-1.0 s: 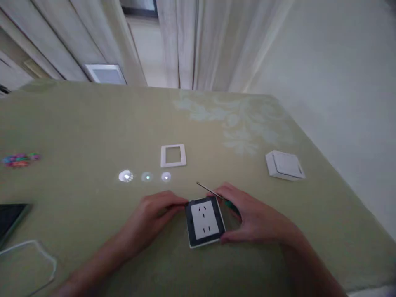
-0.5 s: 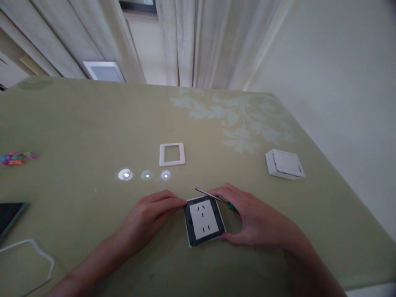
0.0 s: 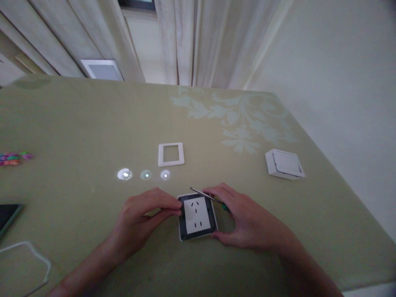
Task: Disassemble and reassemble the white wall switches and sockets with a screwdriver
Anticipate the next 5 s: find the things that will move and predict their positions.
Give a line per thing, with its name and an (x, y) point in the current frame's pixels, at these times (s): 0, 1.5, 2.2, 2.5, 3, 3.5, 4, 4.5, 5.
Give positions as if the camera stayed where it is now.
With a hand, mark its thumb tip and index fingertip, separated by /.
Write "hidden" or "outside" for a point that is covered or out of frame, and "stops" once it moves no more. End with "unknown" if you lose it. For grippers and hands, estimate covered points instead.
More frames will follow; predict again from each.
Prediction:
green-handled screwdriver: (220, 203) (220, 202) (220, 203) (220, 202) (220, 202) (220, 202) (224, 196) (241, 176) (231, 192)
left hand: (178, 208)/(181, 208) (180, 219)/(187, 219) (182, 216)/(184, 219) (181, 215)/(182, 219) (180, 216)/(184, 219) (180, 216)/(182, 218) (181, 218)/(182, 220) (181, 217)/(182, 219) (183, 218)/(186, 215)
right hand: (215, 236)/(202, 194) (214, 235)/(201, 193) (213, 235)/(201, 193) (213, 235)/(201, 193) (212, 234)/(201, 192) (213, 234)/(202, 193) (212, 219)/(209, 181) (238, 180)/(245, 174) (216, 211)/(226, 162)

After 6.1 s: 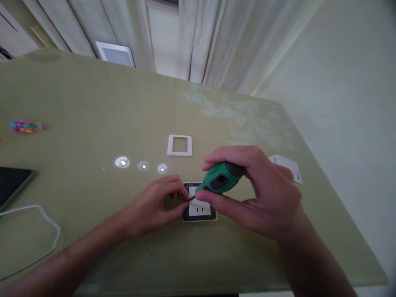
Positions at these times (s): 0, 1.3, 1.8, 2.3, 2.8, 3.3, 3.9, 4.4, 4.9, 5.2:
white wall socket with dark border: (199, 204) (196, 207) (196, 206) (196, 204) (198, 201) (199, 196) stops
green-handled screwdriver: (217, 181) (205, 194) (202, 199) (210, 200) (212, 202) (204, 198) (203, 203) (199, 198) (199, 199) (194, 193)
left hand: (186, 203)/(188, 203) (190, 220)/(200, 190) (192, 219)/(200, 190) (191, 220)/(201, 192) (191, 217)/(197, 189) (191, 216)/(196, 188) (191, 214)/(197, 188) stops
right hand: (199, 197)/(201, 163) (208, 204)/(195, 178) (215, 212)/(190, 179) (207, 215)/(197, 173) (204, 201)/(191, 165) (187, 194)/(187, 170) (186, 188)/(220, 189) (192, 188)/(217, 188) (202, 194)/(210, 195) (203, 192)/(203, 187)

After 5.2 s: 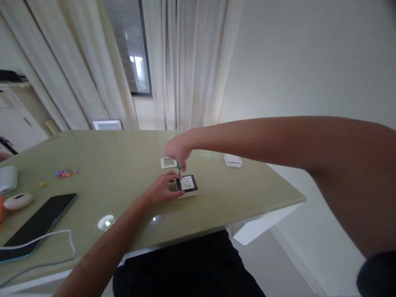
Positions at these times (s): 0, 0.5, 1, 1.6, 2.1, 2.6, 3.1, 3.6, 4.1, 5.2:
green-handled screwdriver: (179, 167) (183, 172) (185, 169) (184, 175) (183, 172) (189, 162) (209, 162) (202, 166) (198, 173) (197, 178)
left hand: (184, 192)/(184, 180) (183, 192)/(184, 181) (183, 193)/(184, 181) (184, 194)/(185, 181) (184, 194)/(185, 181) (180, 188)/(181, 176) (174, 164)/(172, 161) (178, 160)/(175, 156) (190, 175)/(188, 176) (194, 194)/(192, 180)
right hand: (183, 166)/(182, 162) (186, 170)/(184, 164) (186, 172)/(185, 166) (183, 176)/(186, 168) (182, 175)/(182, 170) (194, 165)/(196, 161) (201, 168)/(203, 168) (198, 168)/(198, 169) (191, 179)/(190, 177) (192, 182)/(193, 184)

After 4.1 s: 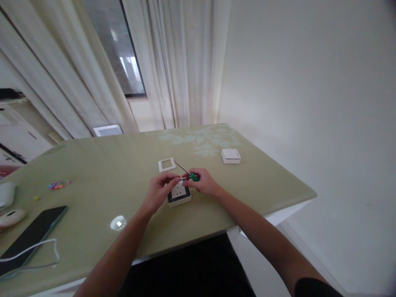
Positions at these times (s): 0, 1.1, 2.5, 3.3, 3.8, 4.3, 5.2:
white wall socket with dark border: (179, 192) (180, 191) (181, 193) (185, 191) (182, 184) (184, 192) (183, 196)
green-handled screwdriver: (190, 174) (190, 180) (193, 163) (204, 162) (203, 186) (196, 168) (209, 163)
left hand: (180, 178)/(179, 179) (187, 197)/(185, 181) (188, 199)/(191, 189) (190, 200)/(192, 186) (185, 193)/(183, 173) (189, 204)/(189, 184) (193, 187)/(191, 187)
right hand: (181, 182)/(183, 179) (185, 184)/(186, 186) (188, 151)/(193, 145) (204, 144)/(203, 145) (181, 175)/(184, 174) (195, 144)/(197, 148) (217, 139)/(216, 145)

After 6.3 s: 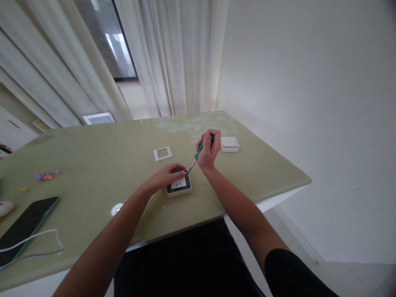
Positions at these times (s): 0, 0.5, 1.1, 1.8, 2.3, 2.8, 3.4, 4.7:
green-handled screwdriver: (198, 153) (187, 155) (184, 158) (181, 157) (185, 157) stops
right hand: (208, 132)/(206, 137) (187, 142)/(180, 137) (180, 151)/(173, 141) (175, 147)/(175, 145) (177, 156)/(184, 146) (180, 156)/(186, 146) (188, 157)/(188, 148) (189, 158)/(187, 150)

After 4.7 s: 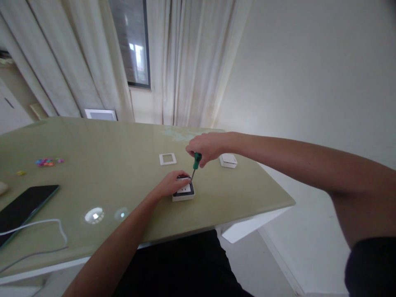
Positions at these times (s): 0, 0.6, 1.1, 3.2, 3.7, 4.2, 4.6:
green-handled screwdriver: (196, 163) (195, 163) (192, 165) hidden (190, 168) (193, 170) (205, 161)

